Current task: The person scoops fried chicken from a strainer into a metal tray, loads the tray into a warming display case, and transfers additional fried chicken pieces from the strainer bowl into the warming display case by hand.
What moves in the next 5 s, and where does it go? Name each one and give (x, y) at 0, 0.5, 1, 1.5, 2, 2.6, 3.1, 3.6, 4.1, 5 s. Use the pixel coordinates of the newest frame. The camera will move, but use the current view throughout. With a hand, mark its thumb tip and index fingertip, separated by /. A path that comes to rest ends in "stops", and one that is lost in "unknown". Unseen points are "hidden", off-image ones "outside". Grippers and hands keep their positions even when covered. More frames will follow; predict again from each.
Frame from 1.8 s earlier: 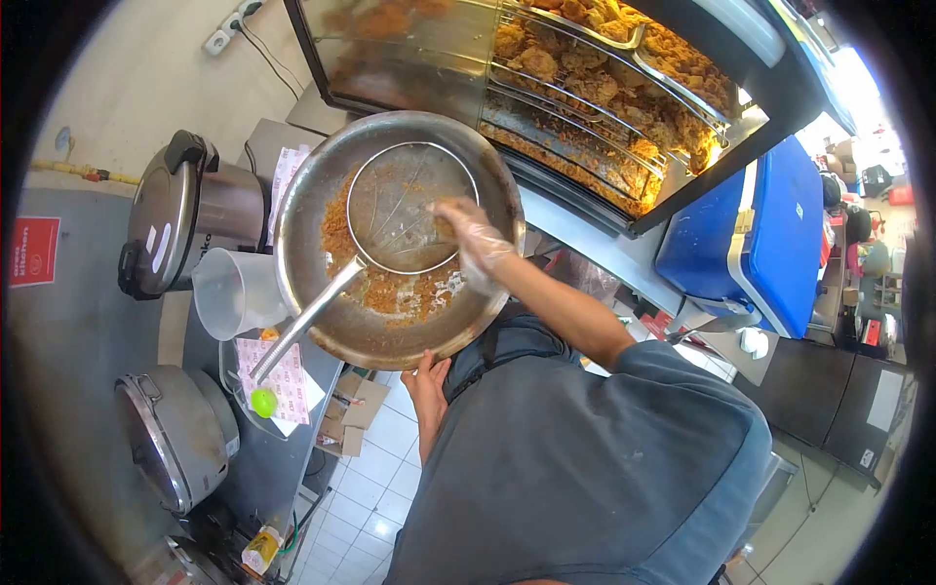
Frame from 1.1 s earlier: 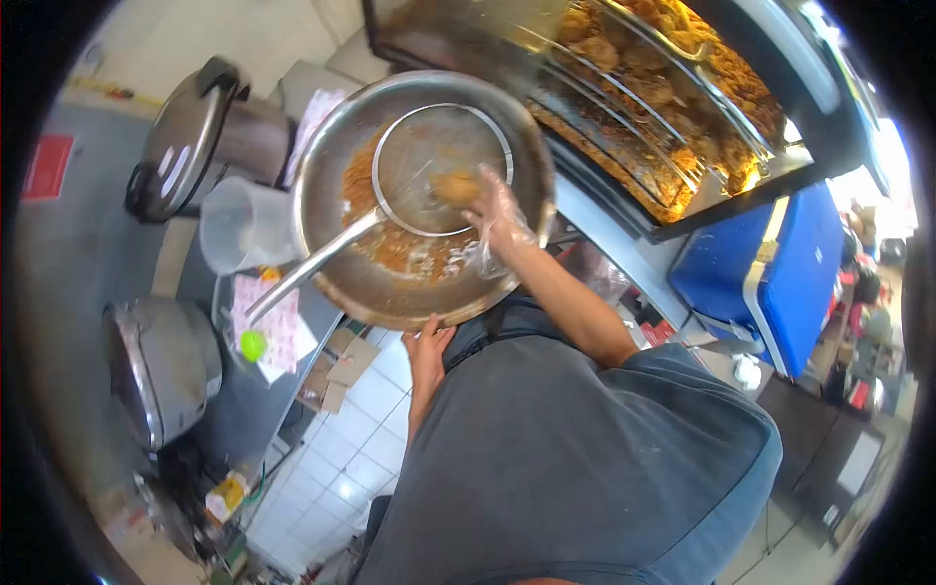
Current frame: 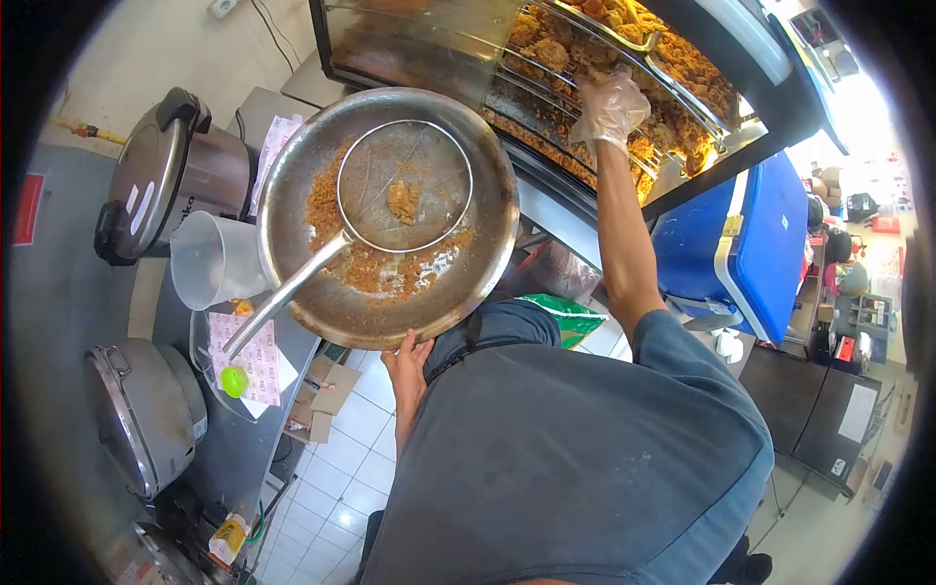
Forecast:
large steel bowl: (388, 218) (384, 215) (385, 209) (384, 214) (382, 209) (381, 205) (377, 205) stops
fried chicken drumstick: (592, 78) (479, 166) (396, 158) stops
small fried chicken piece: hidden hidden hidden (601, 45) (549, 99) (432, 185) stops
broad fried chicken piece: hidden hidden hidden hidden hidden hidden (609, 62) (438, 169) (414, 214) (414, 214)
round fried chicken piece: hidden hidden hidden hidden hidden hidden hidden hidden (533, 24) (395, 151)
right hand: (582, 74)/(614, 77) (481, 155)/(478, 153) (553, 61)/(583, 68) (582, 23)/(615, 41) (550, 89)/(544, 83) (587, 57)/(612, 41) (594, 62)/(609, 49) (432, 129)/(432, 139) (512, 28)/(562, 22) (558, 16)/(576, 31)

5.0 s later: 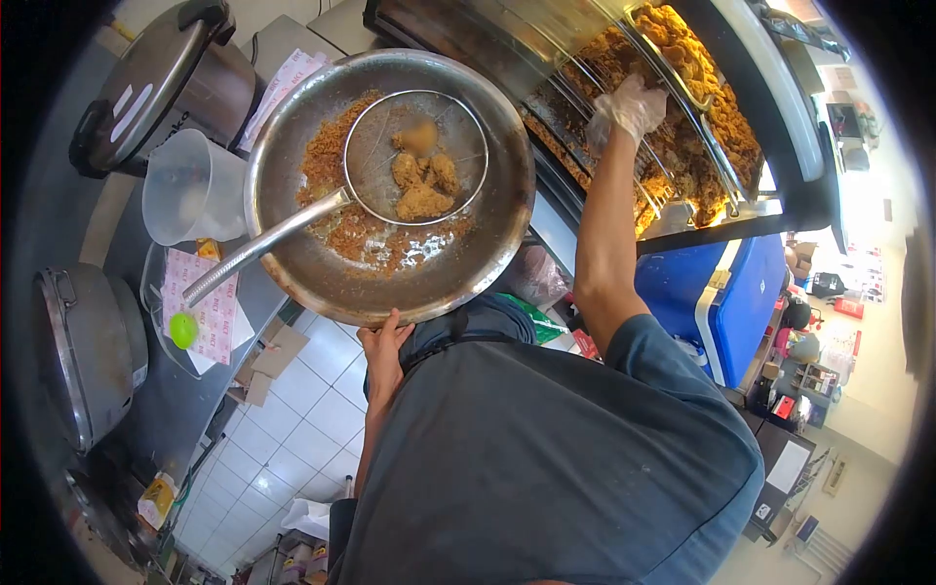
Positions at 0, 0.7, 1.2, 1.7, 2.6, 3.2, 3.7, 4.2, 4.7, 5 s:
round fried chicken piece: (423, 136) hidden hidden (384, 180) stops
chunky fried chicken piece: hidden (616, 74) (437, 148) (452, 141) stops
small fried chicken drumstick: hidden hidden hidden (639, 81) (439, 151) (379, 122) stops
crispy fried chicken piece: hidden hidden hidden hidden hidden hidden (614, 46) (602, 65) (437, 132) (390, 144)
right hand: (637, 70)/(645, 88) (616, 87)/(630, 68) (476, 130)/(448, 138) (630, 94)/(640, 75) (446, 127)/(454, 126) (617, 47)/(638, 38) (597, 52)/(603, 32) (580, 67)/(609, 58) (529, 102)/(535, 93) (600, 56)/(609, 45)

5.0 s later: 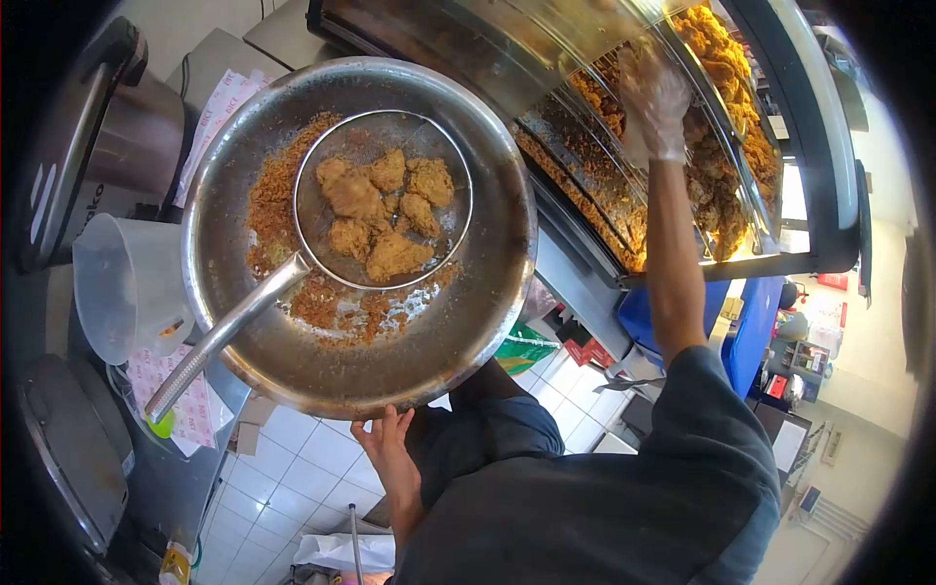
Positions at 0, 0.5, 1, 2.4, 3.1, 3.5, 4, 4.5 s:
large fried chicken piece: hidden hidden hidden (627, 59) (480, 208) (388, 191) stops
right hand: (622, 68)/(633, 54) (599, 34)/(613, 26) (597, 45)/(613, 30) (607, 77)/(632, 40) (483, 189)/(467, 177) (615, 101)/(625, 81) (618, 44)/(645, 41) (630, 71)/(661, 59)

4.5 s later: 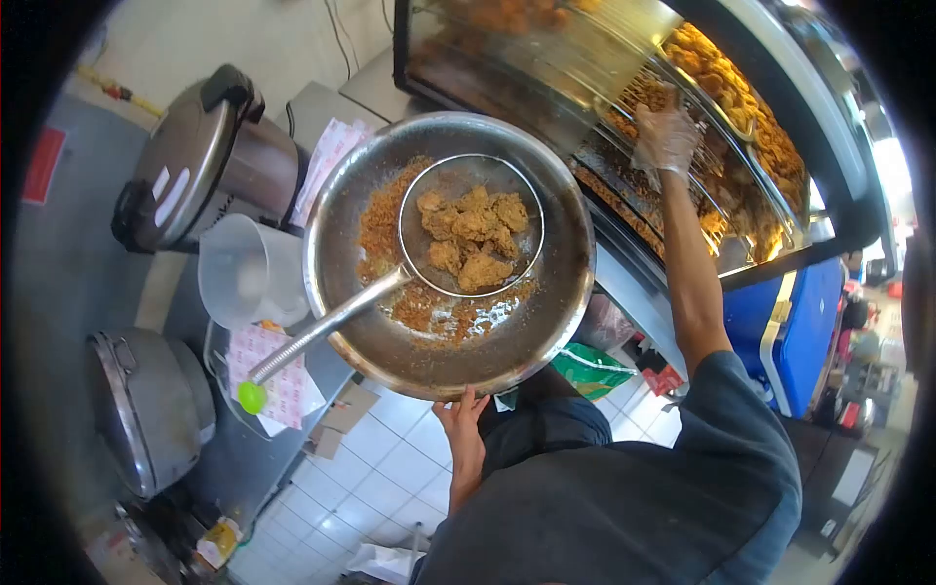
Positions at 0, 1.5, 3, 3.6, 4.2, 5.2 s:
tapered fried chicken piece: (652, 98) (474, 180) stops
golden fried chicken piece: hidden hidden (743, 217) (749, 221) (593, 177) (440, 314)
left hand: (467, 388)/(449, 391) (468, 390)/(467, 383) (469, 387)/(465, 382) (467, 386)/(454, 388) (465, 384)/(462, 380) (466, 385)/(455, 388)
right hand: (647, 104)/(671, 87) (756, 234)/(772, 206) (744, 229)/(762, 222) (752, 230)/(759, 223) (642, 205)/(661, 185) (713, 161)/(766, 179)

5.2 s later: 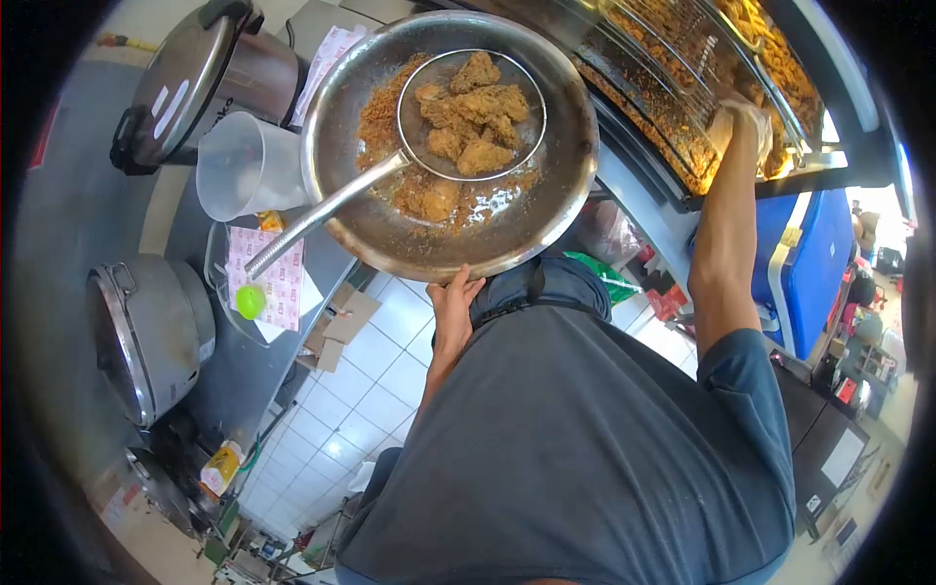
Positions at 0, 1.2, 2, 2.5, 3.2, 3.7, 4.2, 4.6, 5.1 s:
craggy fried chicken piece: (743, 105) (487, 100) (523, 133) stops
thick fried chicken piece: hidden hidden (766, 117) (609, 115) (518, 109) stops
dark fried chicken piece: hidden hidden hidden hidden (738, 63) (738, 63) (723, 47) (710, 34) (715, 48)
right hand: (725, 71)/(780, 101) (493, 92)/(509, 82) (756, 114)/(774, 121) (619, 107)/(628, 87) (743, 97)/(777, 99) (742, 111)/(763, 109) (643, 14)/outside (685, 35)/(704, 27) (706, 56)/(723, 43)

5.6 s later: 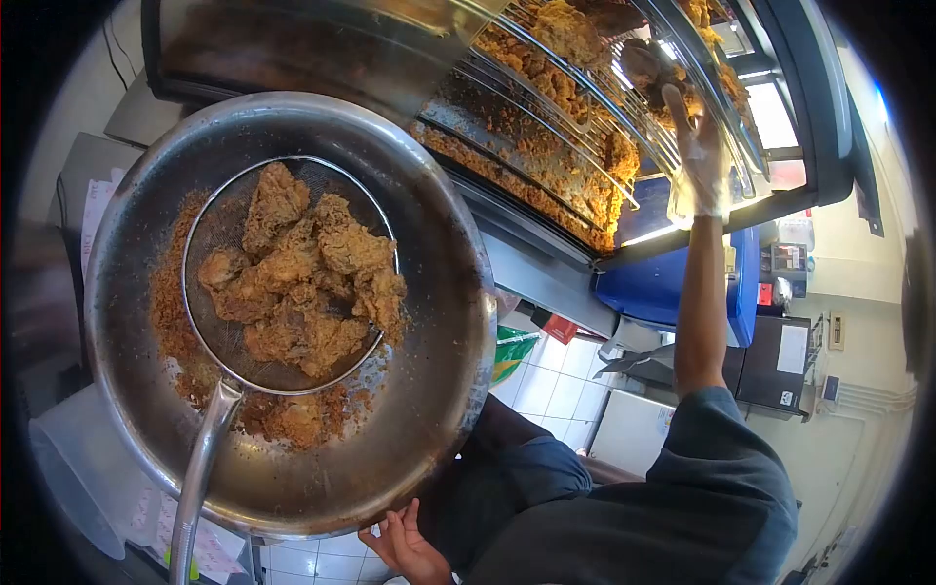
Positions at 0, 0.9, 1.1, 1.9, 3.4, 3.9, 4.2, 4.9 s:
dark fried chicken piece: (651, 70) (646, 65) (637, 57) (643, 66) hidden hidden hidden hidden
right hand: (660, 102)/(686, 77) (663, 69)/(668, 55) (634, 46)/(644, 30) (638, 125)/(654, 103) (684, 118)/(706, 118) (660, 111)/(684, 93) (656, 105)/(683, 84) (612, 77)/(626, 38)

